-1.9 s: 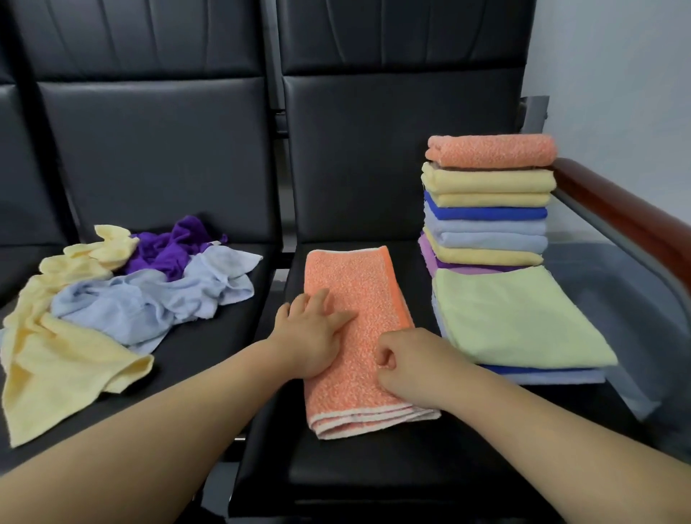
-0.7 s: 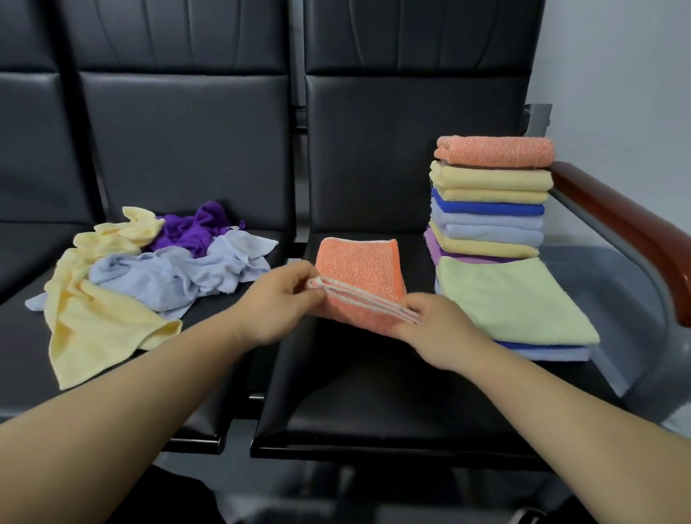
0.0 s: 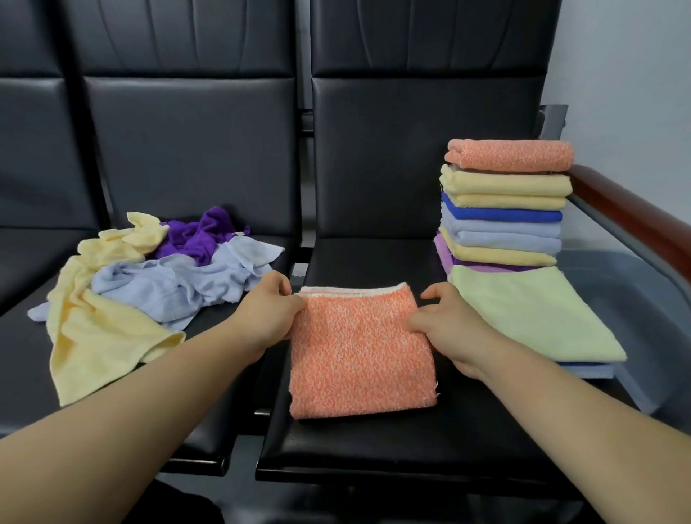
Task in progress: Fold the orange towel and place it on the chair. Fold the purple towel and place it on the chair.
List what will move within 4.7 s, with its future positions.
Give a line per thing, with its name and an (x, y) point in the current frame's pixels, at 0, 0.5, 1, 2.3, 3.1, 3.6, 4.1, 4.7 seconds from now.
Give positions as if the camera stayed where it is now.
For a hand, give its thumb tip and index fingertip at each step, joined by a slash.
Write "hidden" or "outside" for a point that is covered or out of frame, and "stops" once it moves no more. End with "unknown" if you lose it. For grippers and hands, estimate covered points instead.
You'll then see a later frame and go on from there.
orange speckled towel: (362, 353) (358, 349) (357, 353) (518, 299) (556, 287) stops
purple towel: (199, 237) (199, 237) (199, 237) (199, 237) (199, 237) (199, 237) (190, 234) (282, 243)
left hand: (300, 298)/(287, 298) (302, 306)/(296, 313) (318, 351)/(322, 328) (490, 293)/(477, 271) (170, 287)/(166, 282) (156, 284)/(148, 269) (156, 266)/(154, 266) (265, 251)/(255, 257)
right hand: (405, 327)/(415, 299) (392, 317)/(391, 320) (390, 347)/(384, 315) (567, 294)/(559, 276) (253, 308)/(253, 293) (193, 270)/(195, 264) (190, 233)/(198, 237) (299, 170)/(290, 181)

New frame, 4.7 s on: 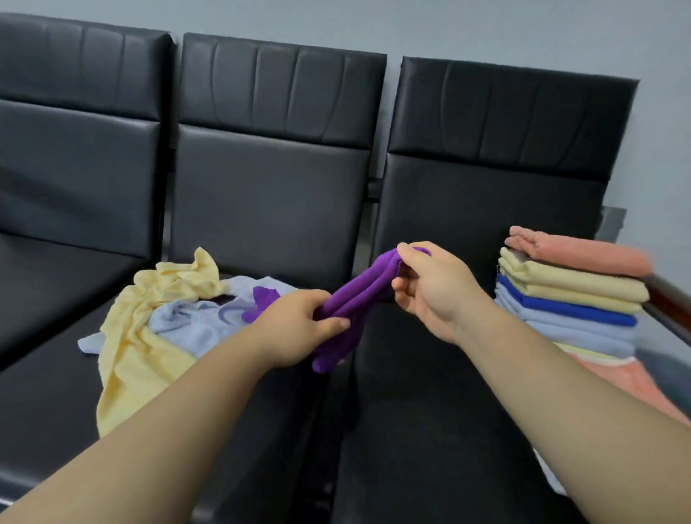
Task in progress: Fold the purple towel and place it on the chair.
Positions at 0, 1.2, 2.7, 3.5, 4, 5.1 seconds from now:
purple towel: (348, 308) (430, 457) (421, 393) (405, 379) (391, 357) (411, 434)
left hand: (346, 320)/(335, 325) (511, 405)/(493, 404) (430, 353)/(431, 360) (330, 349)/(338, 359) (319, 305)/(328, 304) (323, 372)/(337, 387)
right hand: (398, 248)/(390, 258) (532, 354)/(537, 350) (522, 353)/(535, 366) (546, 341)/(543, 350) (519, 318)/(514, 316) (542, 423)/(586, 441)

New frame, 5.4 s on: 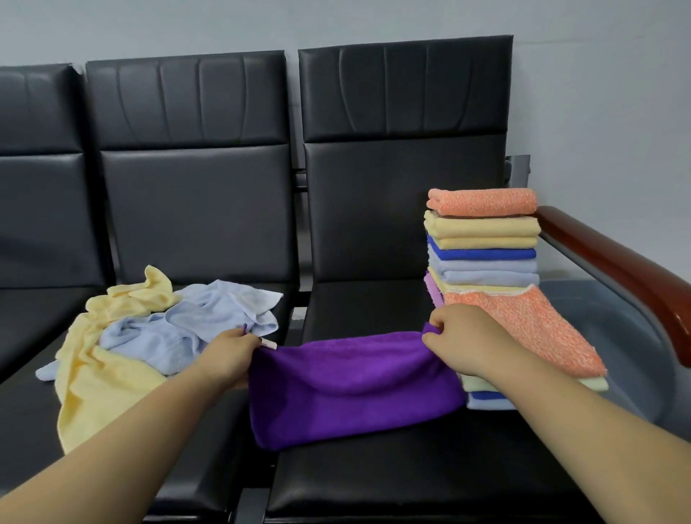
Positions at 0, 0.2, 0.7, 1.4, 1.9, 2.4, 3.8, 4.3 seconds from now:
purple towel: (351, 389) (349, 384) (349, 388) (349, 383) (348, 380) (349, 379) (370, 377) (371, 379)
left hand: (253, 347)/(268, 352) (256, 336)/(264, 344) (266, 336)/(272, 343) (260, 331)/(262, 341) (267, 325)/(267, 334) (281, 337)/(266, 328) (358, 373)/(344, 348) (374, 454)/(361, 405)
right hand: (430, 332)/(444, 343) (419, 315)/(426, 326) (413, 334)/(414, 329) (420, 335)/(422, 326) (420, 336)/(426, 323) (411, 337)/(423, 322) (410, 392)/(414, 394) (421, 411)/(417, 407)

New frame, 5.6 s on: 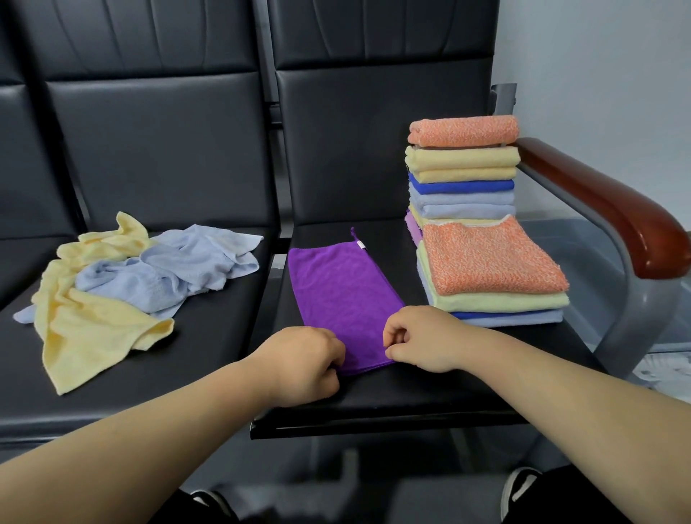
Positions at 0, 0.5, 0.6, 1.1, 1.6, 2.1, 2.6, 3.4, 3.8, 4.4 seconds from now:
purple towel: (343, 305) (339, 298) (338, 297) (335, 303) (330, 305) (323, 291) (321, 290) (313, 268) (438, 209) (519, 237)
left hand: (331, 371)/(332, 368) (307, 321)/(317, 320) (293, 316)/(307, 305) (298, 335)/(299, 326) (284, 308)/(285, 294) (285, 269)/(284, 257) (285, 270)/(285, 265) (277, 247)/(277, 260) (367, 188)/(366, 201) (430, 222)/(421, 230)
right hand: (387, 352)/(386, 351) (387, 340)/(386, 341) (381, 330)/(381, 331) (391, 333)/(379, 324) (388, 294)/(379, 294) (371, 266)/(366, 272) (367, 265)/(372, 280) (352, 257)/(355, 266) (458, 190)/(455, 211) (513, 225)/(538, 244)

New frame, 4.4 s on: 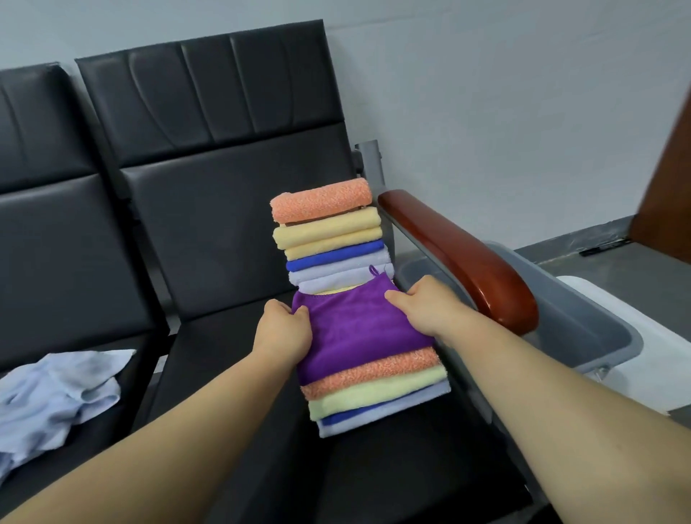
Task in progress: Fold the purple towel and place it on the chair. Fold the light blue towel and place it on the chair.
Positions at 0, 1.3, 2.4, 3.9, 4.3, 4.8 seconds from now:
purple towel: (358, 327) (317, 330) stops
light blue towel: (54, 398) (74, 397) (165, 400) (231, 465) (220, 446) (223, 441)
left hand: (299, 305)/(293, 315) outside (93, 457)/(86, 448) (193, 405)/(188, 413) (161, 370)/(147, 374) (172, 391)/(168, 386)
right hand: (385, 289)/(412, 306) (41, 418)/(69, 390) (128, 324)/(144, 339) (222, 411)/(246, 419) (196, 402)/(205, 397) (185, 386)/(202, 380)

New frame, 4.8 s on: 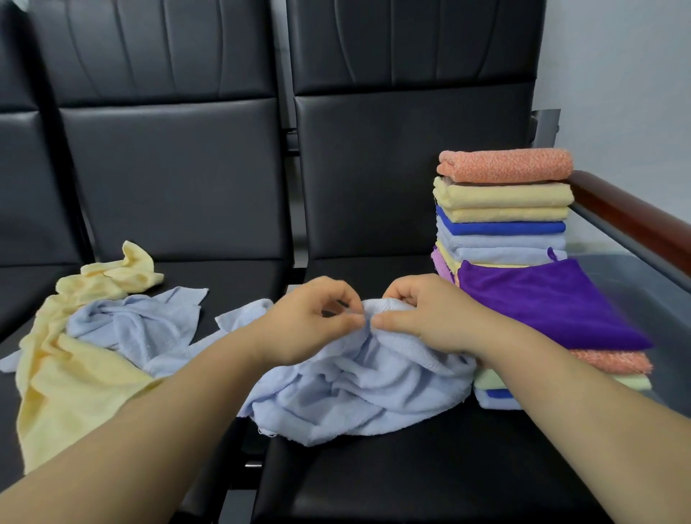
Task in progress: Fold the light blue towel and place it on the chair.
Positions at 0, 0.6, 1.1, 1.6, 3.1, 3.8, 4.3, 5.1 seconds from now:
light blue towel: (351, 378) (360, 370) (355, 365) (359, 356) (340, 352) (334, 332) (336, 321) (342, 327)
left hand: (362, 320)/(362, 314) (334, 278)/(333, 289) (330, 286)/(314, 298) (311, 276)/(300, 289) (327, 346)/(308, 341) (313, 282)/(324, 272) (316, 281)/(325, 274) (326, 348)/(326, 326)
right hand: (373, 319)/(387, 318) (396, 310)/(397, 296) (396, 301)/(436, 295) (393, 296)/(442, 285) (386, 319)/(384, 314) (372, 361)/(364, 335) (370, 345)/(359, 316) (390, 324)/(396, 318)

